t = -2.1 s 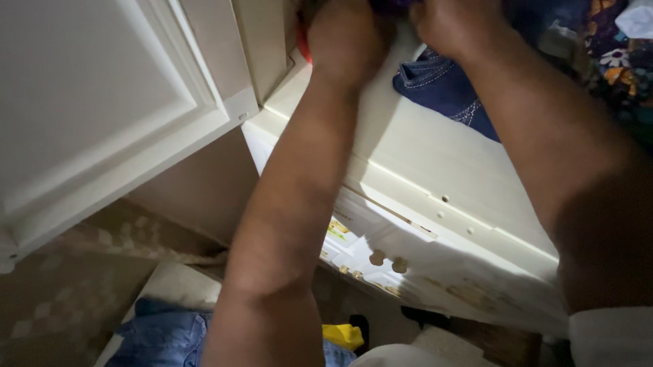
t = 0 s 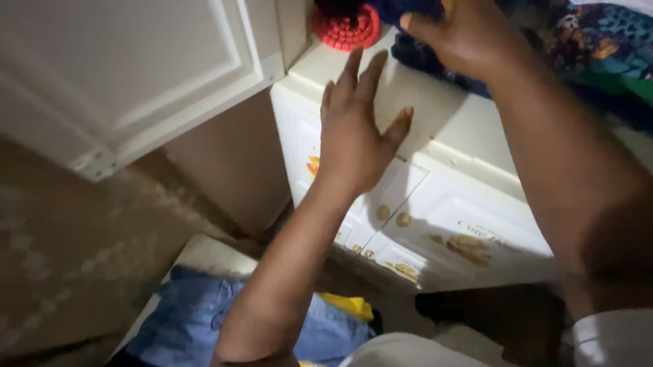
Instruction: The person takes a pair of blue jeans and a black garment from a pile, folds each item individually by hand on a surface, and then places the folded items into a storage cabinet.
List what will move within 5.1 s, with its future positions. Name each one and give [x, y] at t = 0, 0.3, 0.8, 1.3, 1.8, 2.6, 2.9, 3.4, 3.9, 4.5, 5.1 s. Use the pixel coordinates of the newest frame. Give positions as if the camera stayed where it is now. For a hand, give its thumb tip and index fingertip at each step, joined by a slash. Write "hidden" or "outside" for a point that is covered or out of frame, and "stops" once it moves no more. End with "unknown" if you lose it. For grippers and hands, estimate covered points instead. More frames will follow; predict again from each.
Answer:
light blue jeans: [204, 321] [204, 321] [204, 321] [204, 321] [204, 321] [204, 321] [204, 321] [204, 321] [204, 321] [260, 299] [268, 303]
left hand: [407, 111]/[380, 48] [391, 216]/[364, 157] [399, 323]/[382, 280] [444, 361]/[428, 327] outside outside outside outside outside outside outside

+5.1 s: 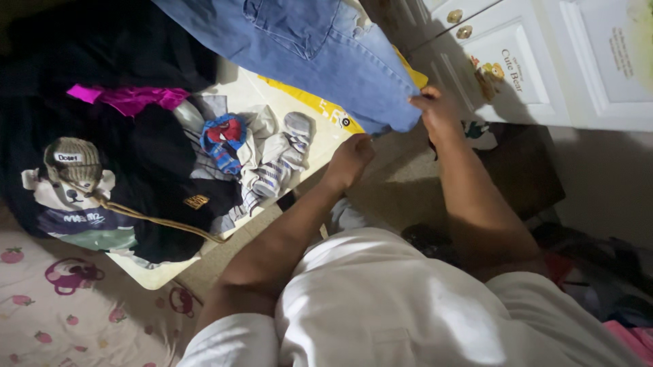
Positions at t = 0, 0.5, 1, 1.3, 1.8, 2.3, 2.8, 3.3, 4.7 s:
light blue jeans: [306, 41] [311, 42] [308, 32] [298, 34] [299, 32] [312, 43] [322, 46] [304, 48] [296, 82]
yellow garment: [324, 109] [324, 109] [324, 109] [324, 109] [324, 109] [324, 109] [324, 109] [318, 105] [297, 172]
left hand: [372, 151]/[367, 139] [388, 125]/[378, 124] [387, 131]/[393, 140] [378, 142]/[378, 142] [372, 155]/[366, 148] [407, 137]/[377, 121] [392, 134]/[376, 131] [330, 101]/[309, 111] [342, 182]/[335, 165]
right hand: [410, 100]/[414, 96] [407, 94]/[411, 92] [414, 98]/[413, 83] [422, 94]/[419, 89] [398, 130]/[395, 114] [408, 108]/[402, 102] [422, 99]/[418, 92] [402, 101]/[399, 80] [367, 154]/[362, 152]

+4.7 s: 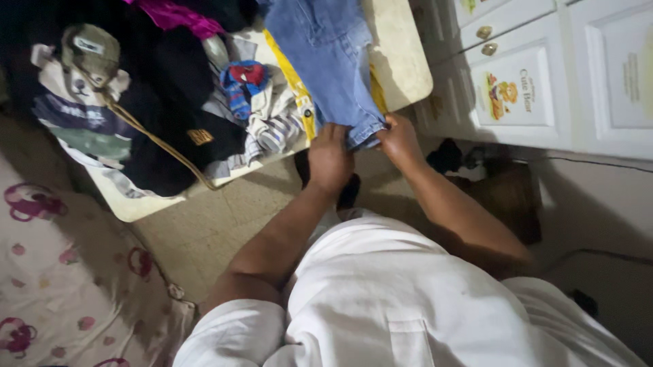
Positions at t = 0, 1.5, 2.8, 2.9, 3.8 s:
light blue jeans: [326, 46] [334, 77] [331, 75] [328, 76] [333, 70]
left hand: [349, 149]/[348, 129] [332, 155]/[329, 145] [348, 149]/[351, 142] [347, 152]/[350, 146] [353, 139]/[353, 134]
right hand: [377, 132]/[372, 130] [381, 126]/[370, 132] [375, 108]/[372, 98] [373, 116]/[371, 107] [400, 137]/[397, 108]

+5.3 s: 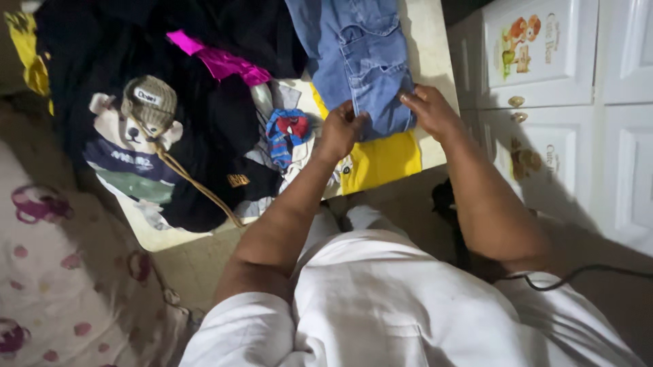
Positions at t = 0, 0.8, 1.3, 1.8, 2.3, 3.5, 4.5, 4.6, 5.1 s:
light blue jeans: [359, 56] [362, 44] [368, 41] [372, 49] [371, 52] [376, 58] [371, 52] stops
left hand: [367, 115]/[367, 113] [370, 85]/[365, 99] [367, 65]/[360, 76] [359, 78]/[352, 67] [370, 108]/[365, 95] [388, 106]/[383, 101] [388, 98]/[386, 95] [382, 98]/[380, 94] [374, 87]/[364, 71]
right hand: [402, 97]/[397, 99] [405, 84]/[408, 83] [438, 65]/[433, 66] [428, 71]/[414, 57] [441, 70]/[428, 54] [456, 80]/[443, 60] [435, 87]/[428, 78] [445, 83]/[433, 76] [433, 86]/[426, 72]

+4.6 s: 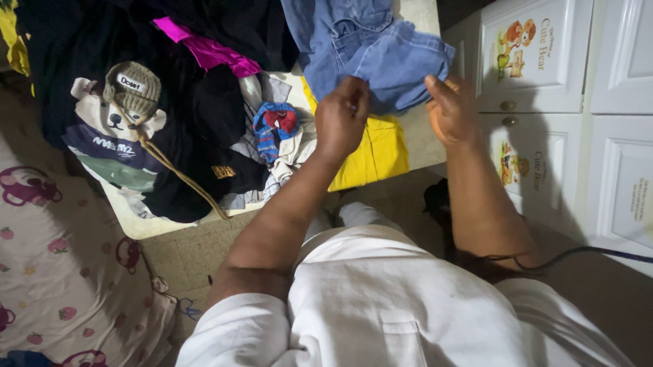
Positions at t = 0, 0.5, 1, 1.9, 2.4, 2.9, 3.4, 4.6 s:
light blue jeans: [357, 46] [357, 44] [365, 43] [353, 65] [353, 64] [354, 59] [354, 50] [356, 55]
left hand: [367, 93]/[365, 90] [360, 82]/[351, 65] [371, 69]/[365, 60] [355, 156]/[353, 137] [370, 158]/[371, 143] [377, 160]/[371, 146] [355, 85]/[344, 79] [355, 105]/[343, 97]
right hand: [432, 82]/[420, 73] [419, 84]/[414, 70] [432, 80]/[426, 68] [399, 152]/[392, 132] [404, 148]/[400, 124] [408, 146]/[406, 132] [391, 88]/[395, 57] [405, 87]/[409, 58]

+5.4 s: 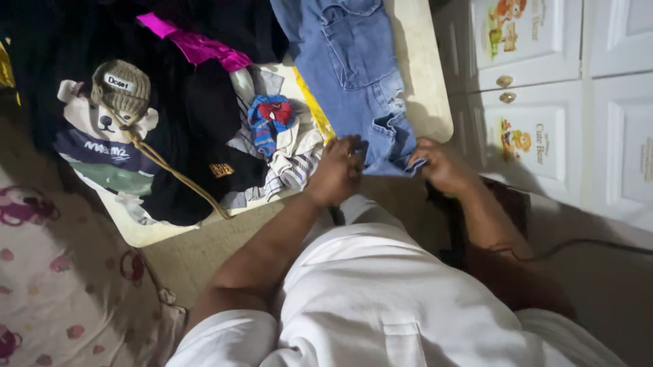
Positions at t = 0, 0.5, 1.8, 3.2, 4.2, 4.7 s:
light blue jeans: [352, 63] [361, 83] [353, 101] [355, 115] [348, 96] [345, 89]
yellow garment: [316, 112] [316, 112] [316, 112] [316, 112] [322, 115] [339, 142]
left hand: [356, 174]/[365, 163] [364, 161]/[368, 136] [369, 176]/[368, 170] [389, 200]/[397, 194] [350, 156]/[346, 151] [344, 128]/[338, 130]
right hand: [426, 166]/[414, 161] [413, 184]/[410, 173] [394, 200]/[403, 185] [426, 178]/[422, 165] [403, 169]/[403, 167] [388, 112]/[396, 109]

